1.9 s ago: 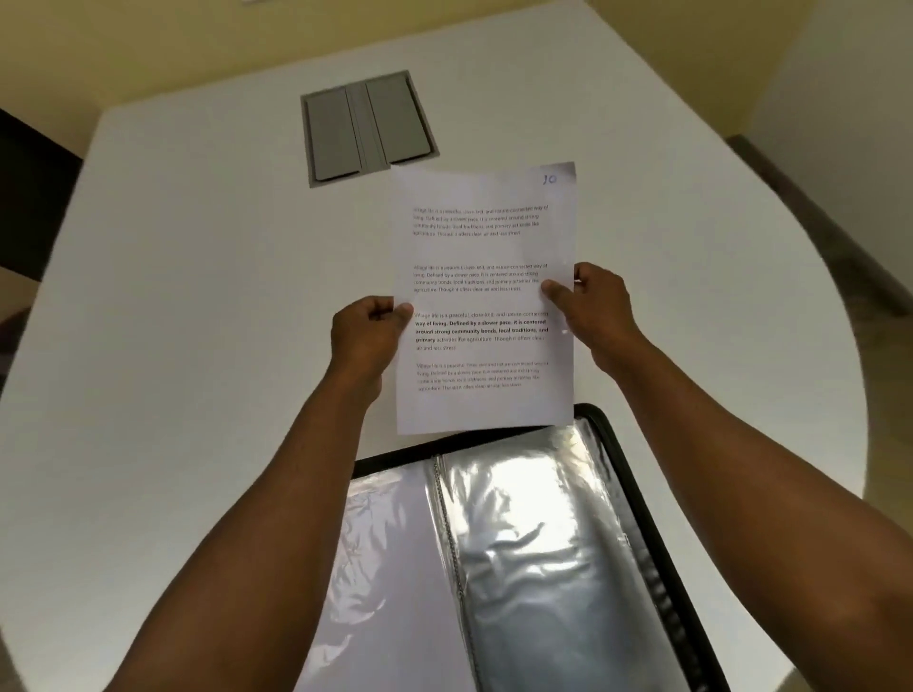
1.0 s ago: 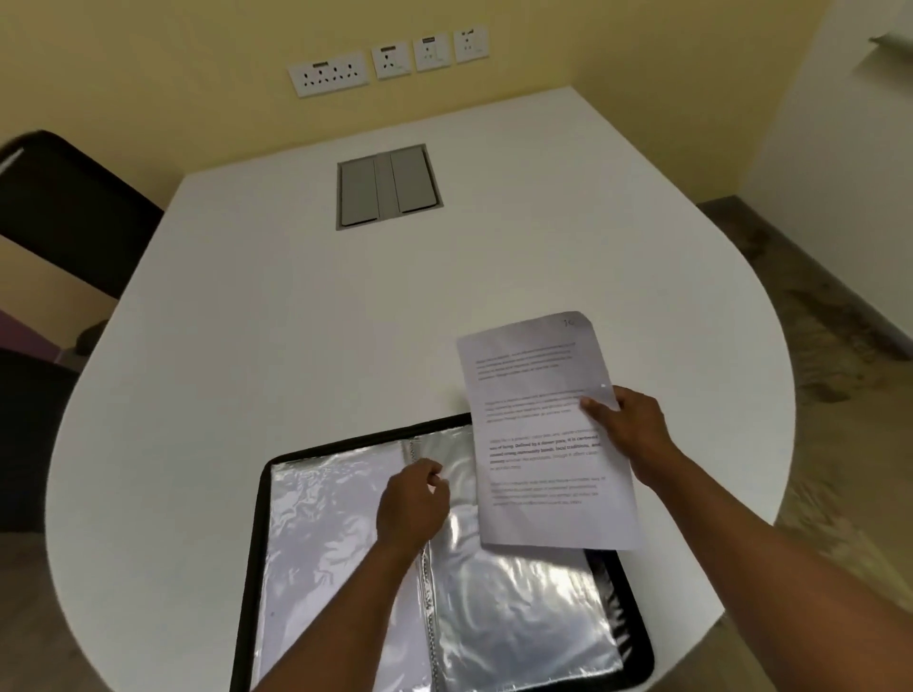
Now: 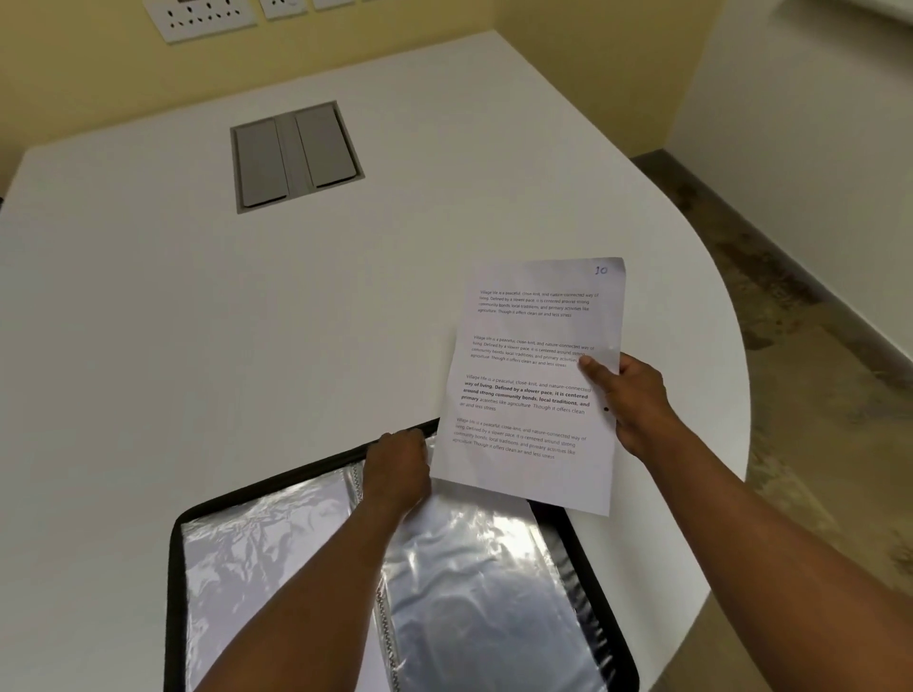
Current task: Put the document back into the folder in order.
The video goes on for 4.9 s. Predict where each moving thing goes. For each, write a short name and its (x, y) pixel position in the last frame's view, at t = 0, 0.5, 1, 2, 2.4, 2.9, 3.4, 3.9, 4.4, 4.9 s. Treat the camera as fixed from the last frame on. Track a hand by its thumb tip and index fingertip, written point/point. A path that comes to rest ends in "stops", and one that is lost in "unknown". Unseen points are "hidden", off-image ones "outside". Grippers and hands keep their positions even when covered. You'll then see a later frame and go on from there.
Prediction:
printed white paper sheet numbered 10: (534, 381) (547, 366) (569, 341) (440, 298) (430, 341) (418, 377) (407, 414) (412, 406) (425, 446) (437, 469)
left hand: (416, 454)/(416, 461) (421, 444)/(426, 443) (420, 438)/(428, 441) (433, 443)/(437, 443) (439, 437)/(427, 431) (388, 460)/(392, 460) (385, 457)/(387, 461) (442, 440)/(440, 446) (438, 429)/(440, 435) (422, 435)/(427, 438)
right hand: (581, 359)/(583, 351) (590, 348)/(594, 342) (608, 336)/(612, 330) (468, 303)/(472, 298) (465, 325)/(468, 324) (447, 349)/(449, 344) (440, 381)/(437, 374) (432, 373)/(436, 371) (436, 376)/(441, 378) (443, 385)/(446, 387)

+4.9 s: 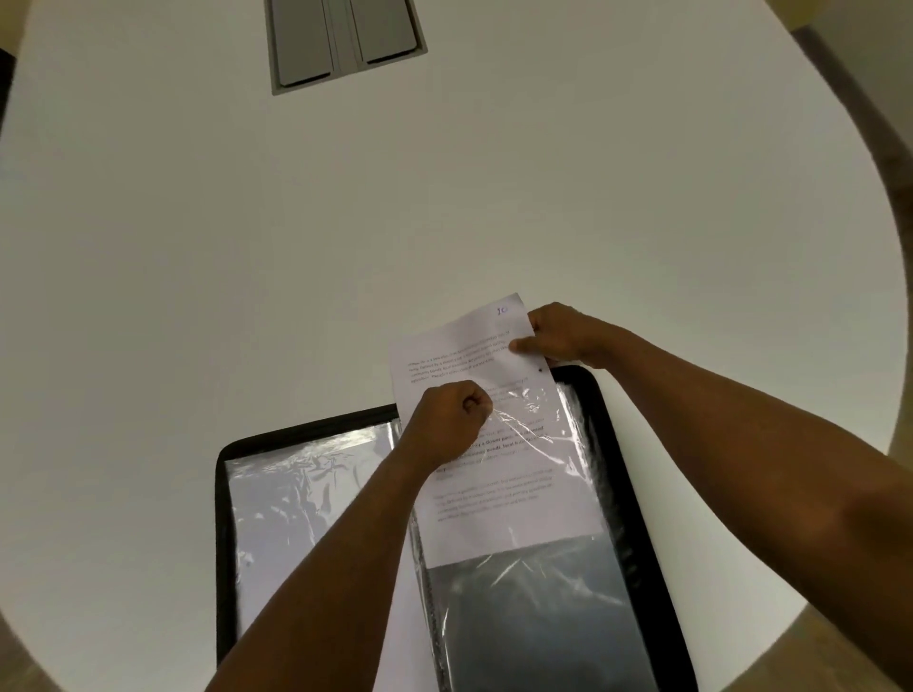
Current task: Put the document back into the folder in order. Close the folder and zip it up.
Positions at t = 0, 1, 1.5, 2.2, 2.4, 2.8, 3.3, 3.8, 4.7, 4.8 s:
printed white paper sheet numbered 10: (492, 432) (513, 518) (521, 561) (517, 618) stops
black zip folder with blue stripe: (428, 558) (428, 558) (428, 558) (428, 558) (428, 558) (428, 558) (437, 562) (433, 580) (416, 615) (416, 615)
left hand: (483, 402)/(489, 406) (457, 409)/(460, 412) (450, 410)/(457, 413) (360, 540)/(335, 506) (324, 608)/(283, 582) (312, 633)/(244, 625) (294, 626)/(244, 614) (281, 639)/(266, 632) (363, 654)/(360, 612) (305, 632)/(261, 605)
right hand: (512, 344)/(513, 344) (492, 382)/(487, 388) (517, 397)/(496, 426) (469, 525)/(474, 479) (457, 612)/(456, 532) (478, 600)/(465, 528) (466, 594)/(459, 522) (441, 623)/(471, 538) (448, 588)/(446, 563) (476, 581)/(476, 557)

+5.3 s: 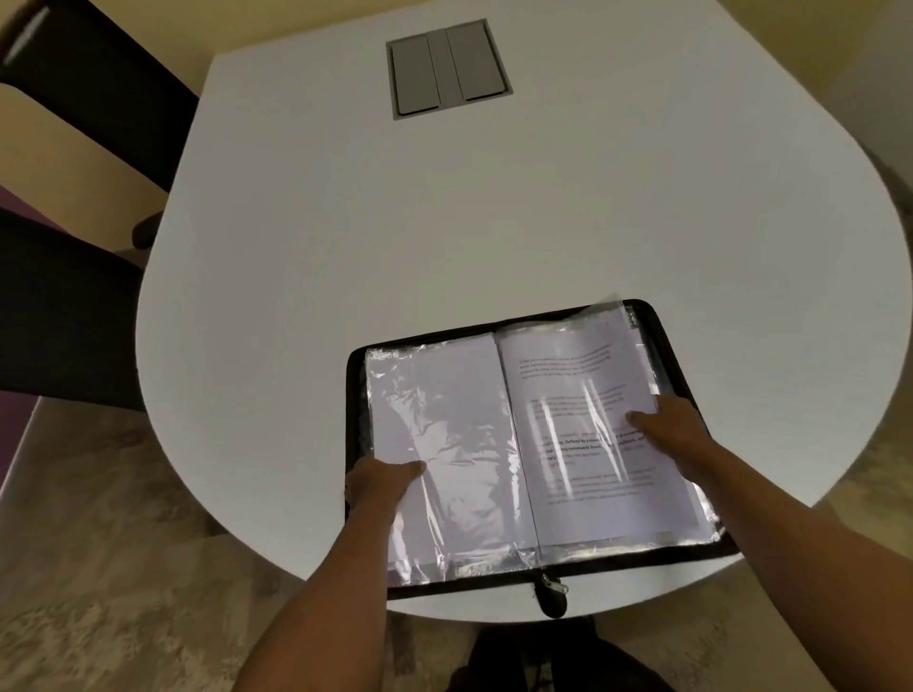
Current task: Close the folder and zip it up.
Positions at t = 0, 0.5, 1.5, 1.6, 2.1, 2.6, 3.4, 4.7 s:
black zip folder with blue stripe: (521, 447) (521, 447) (521, 447) (521, 447) (517, 447) (513, 394) (638, 369) (602, 374)
left hand: (426, 462)/(374, 469) (439, 435)/(433, 416) (428, 470)/(418, 460) (395, 486)/(369, 477) (373, 478)/(346, 489) (344, 404)/(347, 400) (575, 342)/(593, 300) (576, 423)/(555, 373)
right hand: (632, 419)/(629, 416) (641, 407)/(660, 390) (673, 436)/(681, 409) (669, 441)/(682, 410) (687, 425)/(689, 437) (662, 365)/(665, 373) (601, 301)/(581, 268) (653, 392)/(678, 360)

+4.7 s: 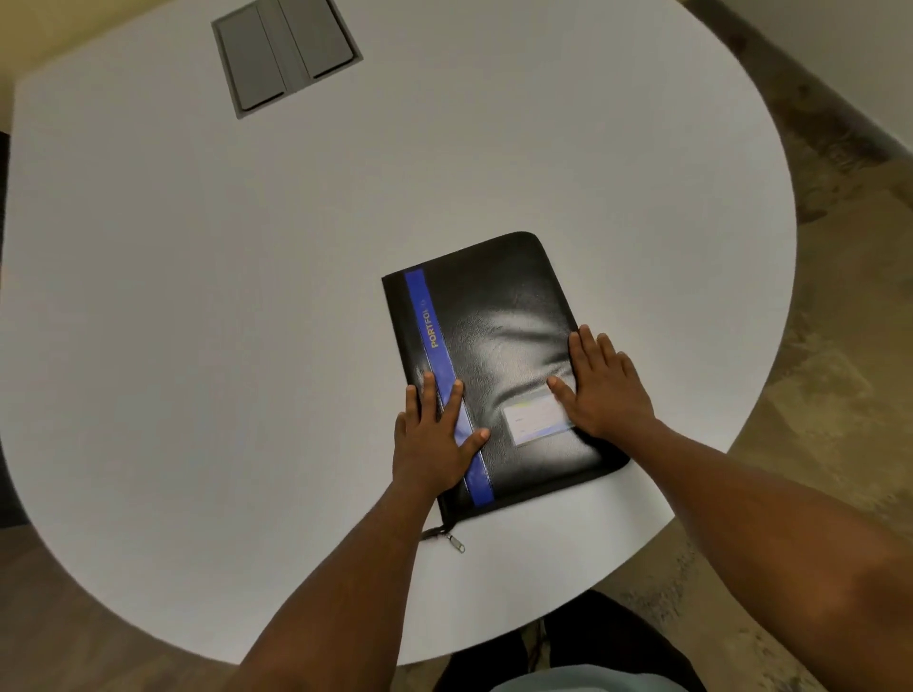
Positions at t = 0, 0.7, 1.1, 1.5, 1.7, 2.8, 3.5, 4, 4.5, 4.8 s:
left hand: (484, 429)/(455, 379) (426, 528)/(433, 511) (441, 541)/(443, 529) (443, 536)/(444, 530) (437, 535)/(438, 529) (455, 463)/(417, 425) (496, 417)/(430, 354) (497, 418)/(427, 350) (495, 413)/(423, 331) (492, 401)/(418, 325)
right hand: (555, 376)/(577, 334) (464, 537)/(474, 529) (451, 539)/(458, 533) (461, 536)/(472, 539) (476, 525)/(485, 533) (634, 457)/(640, 461) (629, 398)/(645, 403) (582, 320)/(596, 321) (556, 283)/(570, 284) (557, 274)/(572, 279)

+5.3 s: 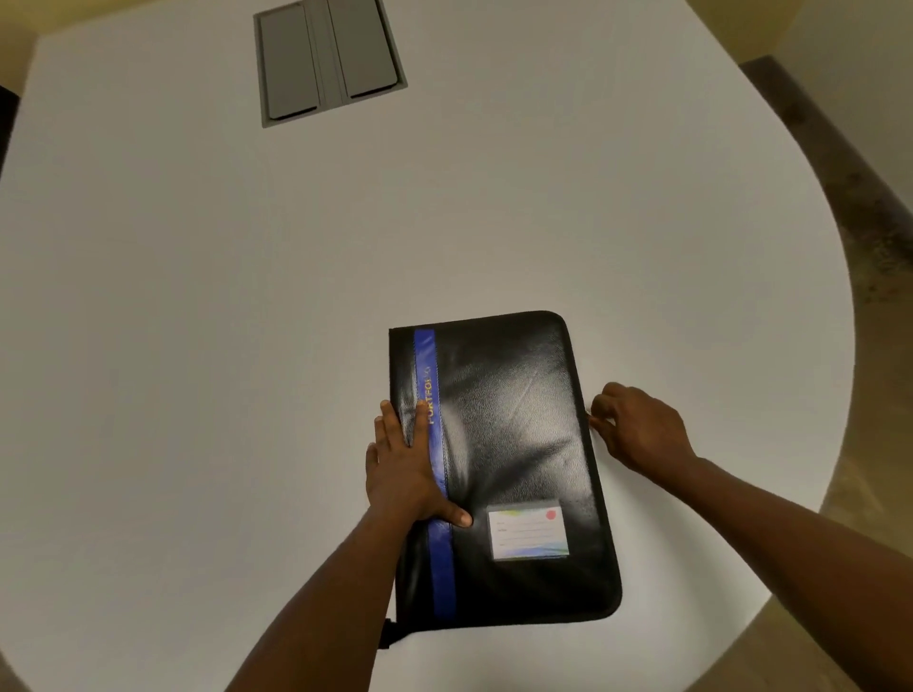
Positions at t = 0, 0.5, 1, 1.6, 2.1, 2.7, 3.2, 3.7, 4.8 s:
left hand: (474, 517)/(417, 401) (473, 515)/(419, 400) (473, 515)/(420, 401) (473, 516)/(421, 400) (474, 519)/(420, 399) (472, 517)/(419, 399) (473, 514)/(420, 399) (473, 514)/(421, 400) (448, 539)/(417, 489)
right hand: (591, 416)/(599, 424) (589, 376)/(603, 388) (564, 315)/(574, 318) (520, 303)/(531, 302) (522, 304)/(536, 302) (509, 301)/(523, 296) (447, 305)/(453, 303) (410, 312)/(416, 310) (536, 490)/(573, 434)

